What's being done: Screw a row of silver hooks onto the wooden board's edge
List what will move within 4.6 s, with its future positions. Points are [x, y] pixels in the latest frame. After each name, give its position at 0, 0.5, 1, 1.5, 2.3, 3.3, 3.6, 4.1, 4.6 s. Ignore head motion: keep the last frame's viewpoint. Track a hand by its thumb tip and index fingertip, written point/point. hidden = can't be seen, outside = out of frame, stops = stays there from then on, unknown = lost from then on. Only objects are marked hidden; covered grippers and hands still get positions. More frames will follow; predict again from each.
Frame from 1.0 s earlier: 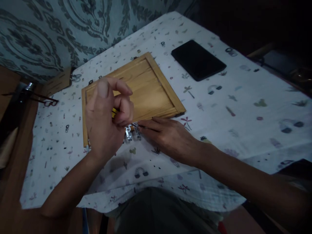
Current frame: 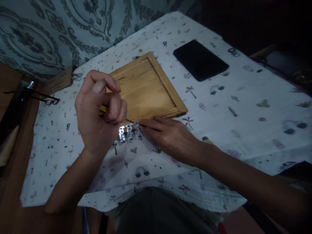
yellow and black screwdriver: [104, 109] [110, 109] [118, 114] [118, 115] [129, 121] [125, 119] [128, 121] [132, 124] hidden
left hand: [104, 74]/[120, 93] [112, 80]/[124, 92] [117, 75]/[124, 85] [132, 81]/[140, 81] [122, 79]/[134, 86] [108, 74]/[117, 84] [115, 79]/[122, 88] [122, 85]/[131, 88] [112, 73]/[128, 86]

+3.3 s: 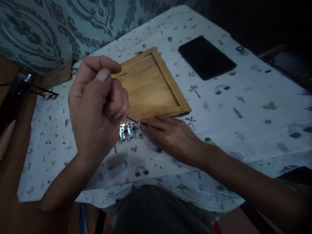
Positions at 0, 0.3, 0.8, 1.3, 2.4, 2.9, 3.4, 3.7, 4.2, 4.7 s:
yellow and black screwdriver: [128, 117] [131, 119] [135, 122] hidden hidden hidden hidden hidden hidden hidden
left hand: [110, 65]/[121, 77] [118, 72]/[126, 81] [126, 79]/[137, 82] [116, 63]/[133, 80] [136, 79]/[142, 102] [94, 57]/[108, 78] [104, 61]/[116, 80] [111, 65]/[120, 82] [130, 67]/[138, 77] [140, 70]/[141, 74]

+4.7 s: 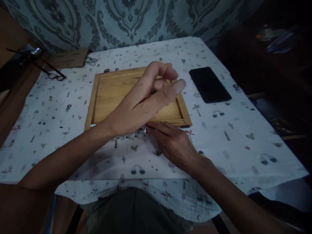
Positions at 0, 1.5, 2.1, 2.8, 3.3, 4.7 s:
yellow and black screwdriver: hidden [149, 111] [150, 109] [147, 114] [152, 118] hidden
left hand: [183, 80]/[179, 82] [173, 68]/[170, 84] [169, 66]/[173, 82] [162, 75]/[171, 77] [155, 78]/[169, 82] [188, 83]/[198, 91]

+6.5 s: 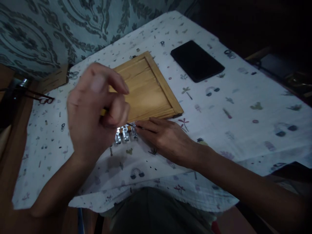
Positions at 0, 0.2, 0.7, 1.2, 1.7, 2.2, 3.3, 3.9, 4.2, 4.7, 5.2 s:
yellow and black screwdriver: [103, 112] [99, 111] [109, 112] [112, 115] [114, 117] [119, 123] [113, 122] [105, 106] [105, 114] [103, 116] [102, 116]
left hand: [107, 68]/[129, 92] [92, 67]/[114, 85] [105, 74]/[123, 91] [112, 80]/[128, 97] [118, 77]/[129, 87] [123, 80]/[132, 87] [111, 69]/[125, 90] [116, 75]/[124, 96] [104, 75]/[124, 106] [94, 73]/[124, 110] [92, 74]/[120, 111]
right hand: [147, 134]/[137, 130] [146, 134]/[136, 130] [146, 133]/[137, 131] [146, 134]/[137, 131] [146, 133]/[136, 131] [149, 131]/[135, 129] [147, 131]/[135, 130] [147, 131]/[134, 130] [145, 133]/[133, 131] [131, 138]/[132, 131] [133, 136]/[132, 133]

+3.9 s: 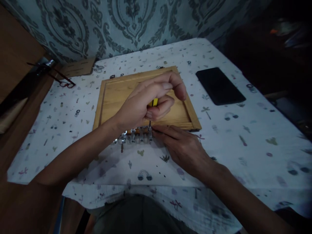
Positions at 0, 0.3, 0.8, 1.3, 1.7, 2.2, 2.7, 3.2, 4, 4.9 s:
yellow and black screwdriver: [154, 103] [153, 110] [151, 111] [150, 111] [149, 111] [154, 118] [158, 105] [170, 102] [156, 103] [165, 107]
left hand: [177, 79]/[180, 99] [175, 77]/[174, 108] [172, 73]/[172, 111] [167, 74]/[170, 111] [167, 74]/[170, 108] [167, 80]/[177, 92] [171, 85]/[184, 95] [177, 81]/[210, 90] [160, 81]/[175, 89] [176, 94]/[194, 95]
right hand: [166, 137]/[152, 133] [163, 139]/[151, 133] [149, 139]/[150, 133] [151, 138]/[150, 135] [151, 138]/[150, 134] [153, 139]/[151, 133] [154, 140]/[153, 138] stops

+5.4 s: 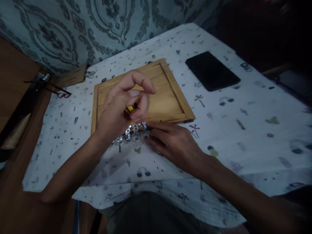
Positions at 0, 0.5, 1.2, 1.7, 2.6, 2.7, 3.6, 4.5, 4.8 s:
yellow and black screwdriver: [131, 109] hidden hidden hidden [151, 113] [152, 114] [151, 115] [148, 116] [147, 116]
left hand: [143, 89]/[155, 96] [153, 101]/[180, 93] [143, 107]/[162, 106] [140, 80]/[152, 83] [135, 79]/[151, 79] [137, 80]/[152, 78] [136, 87]/[151, 88] [132, 88]/[144, 88] [131, 89]/[143, 88]
right hand: [149, 137]/[148, 138] [143, 130]/[145, 125] [145, 126]/[149, 130] [157, 130]/[147, 120] [160, 131]/[149, 123] [160, 131]/[149, 123] [159, 131]/[148, 126] stops

